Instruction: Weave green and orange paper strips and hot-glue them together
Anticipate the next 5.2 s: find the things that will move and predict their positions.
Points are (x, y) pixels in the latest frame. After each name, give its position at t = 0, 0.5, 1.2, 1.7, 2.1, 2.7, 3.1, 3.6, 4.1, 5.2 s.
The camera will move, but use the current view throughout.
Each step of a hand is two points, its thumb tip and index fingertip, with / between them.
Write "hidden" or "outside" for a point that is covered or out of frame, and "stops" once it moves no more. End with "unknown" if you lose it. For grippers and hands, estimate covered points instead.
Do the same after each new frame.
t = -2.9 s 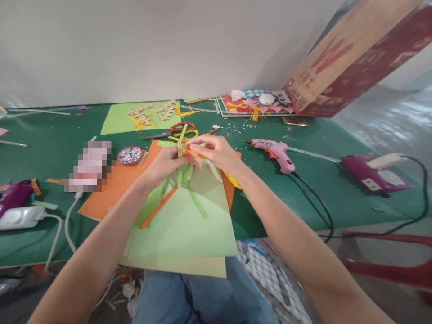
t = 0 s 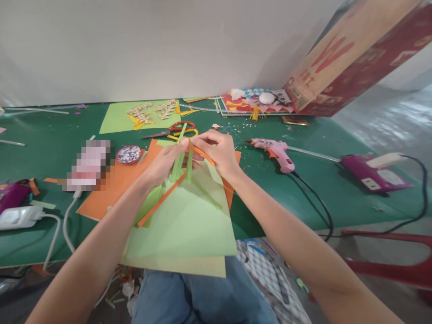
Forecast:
woven green and orange paper strips: (187, 147) (186, 146) (187, 145) (186, 143) (183, 141) (183, 140) (185, 141) (183, 138) (184, 139) (184, 135)
left hand: (192, 139)/(201, 152) (198, 150)/(199, 158) (199, 150)/(200, 159) (199, 146)/(194, 162) (195, 142)/(193, 160) (195, 141)/(192, 159) (198, 142)/(193, 161) (193, 139)/(189, 156) (193, 141)/(188, 157) (193, 137)/(193, 155)
right hand: (193, 139)/(193, 144) (192, 138)/(191, 140) (194, 140)/(194, 144) (196, 137)/(199, 141) (196, 137)/(195, 132) (200, 139)/(198, 132) (194, 138)/(196, 135) (196, 144)/(196, 128) (200, 128)/(199, 131) unknown

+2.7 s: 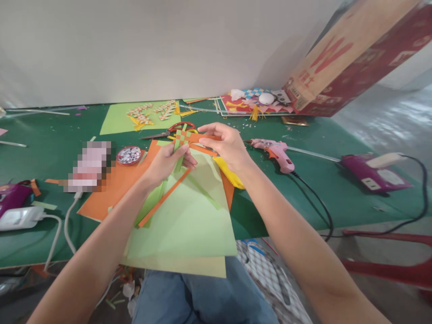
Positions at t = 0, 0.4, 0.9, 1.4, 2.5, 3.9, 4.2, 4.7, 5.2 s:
left hand: (195, 142)/(192, 160) (198, 142)/(193, 162) (193, 139)/(189, 157) (193, 142)/(188, 158) (193, 137)/(193, 156) (187, 139)/(184, 135) (187, 140)/(184, 135) (186, 142)/(189, 137) (180, 137)/(183, 133)
right hand: (200, 140)/(198, 133) (194, 139)/(196, 136) (196, 145)/(196, 129) (199, 129)/(199, 132) unknown

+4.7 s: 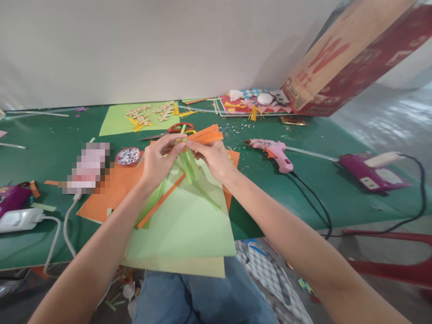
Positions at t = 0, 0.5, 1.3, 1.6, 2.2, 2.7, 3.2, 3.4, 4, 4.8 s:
right hand: (185, 143)/(190, 147) (180, 146)/(186, 153) (177, 150)/(181, 158) (181, 148)/(187, 155) (181, 146)/(189, 151) (183, 146)/(191, 152) (182, 143)/(192, 154) (182, 143)/(192, 154) (183, 142)/(192, 153) (184, 142)/(192, 150)

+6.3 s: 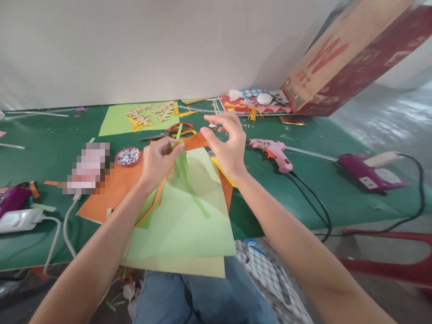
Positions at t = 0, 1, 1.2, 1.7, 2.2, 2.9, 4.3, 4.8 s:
woven green and orange paper strips: (182, 148) (186, 148) (186, 148) (185, 148) (191, 149) (193, 149) (189, 148) (189, 149)
left hand: (184, 144)/(180, 150) (187, 144)/(183, 145) (185, 143)/(182, 146) (184, 144)/(183, 145) (187, 144)/(192, 137) (189, 146)/(193, 137) (195, 152)/(191, 137) (195, 152)/(193, 141)
right hand: (201, 128)/(202, 124) (191, 137)/(194, 147) (192, 138)/(194, 147) (183, 150)/(194, 152) (197, 148)/(199, 149) (199, 148)/(200, 148) (190, 153)/(205, 153) (191, 152)/(202, 155)

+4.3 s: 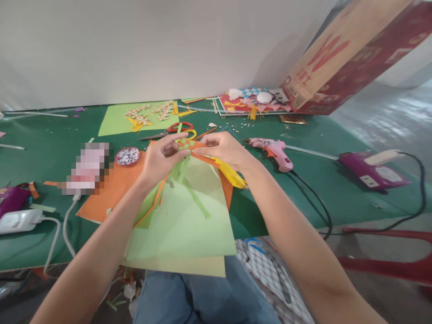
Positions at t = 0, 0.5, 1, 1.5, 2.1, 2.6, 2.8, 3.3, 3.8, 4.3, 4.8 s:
left hand: (194, 151)/(191, 137) (195, 152)/(193, 141) (191, 146)/(187, 149) (191, 150)/(191, 156) (189, 144)/(186, 158) (189, 142)/(189, 150) (191, 144)/(189, 150) (187, 142)/(183, 147) (192, 146)/(182, 144) (196, 153)/(188, 145) (195, 145)/(187, 150)
right hand: (189, 152)/(205, 153) (190, 151)/(201, 155) (191, 150)/(199, 152) (192, 146)/(194, 150) (193, 143)/(195, 148) (192, 143)/(195, 147) (191, 143)/(195, 147) (189, 154)/(187, 140) (190, 151)/(187, 139) (191, 151)/(188, 141) (192, 142)/(193, 145)

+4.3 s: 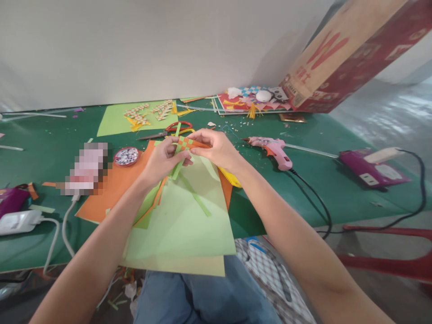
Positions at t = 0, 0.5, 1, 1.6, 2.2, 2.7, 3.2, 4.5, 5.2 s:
woven green and orange paper strips: (185, 147) (185, 146) (186, 149) (186, 149) (187, 149) (187, 150) (191, 158) (192, 154) (192, 154)
left hand: (194, 153)/(186, 145) (193, 145)/(185, 150) (192, 142)/(186, 155) (190, 142)/(185, 155) (185, 144)/(184, 156) (188, 145)/(186, 157) (191, 149)/(190, 150) (197, 159)/(187, 148) (194, 157)/(186, 148)
right hand: (189, 151)/(186, 140) (190, 142)/(191, 145) (190, 143)/(191, 149) (194, 144)/(194, 146) (193, 145)/(194, 147) (190, 144)/(193, 150) (194, 151)/(198, 154) stops

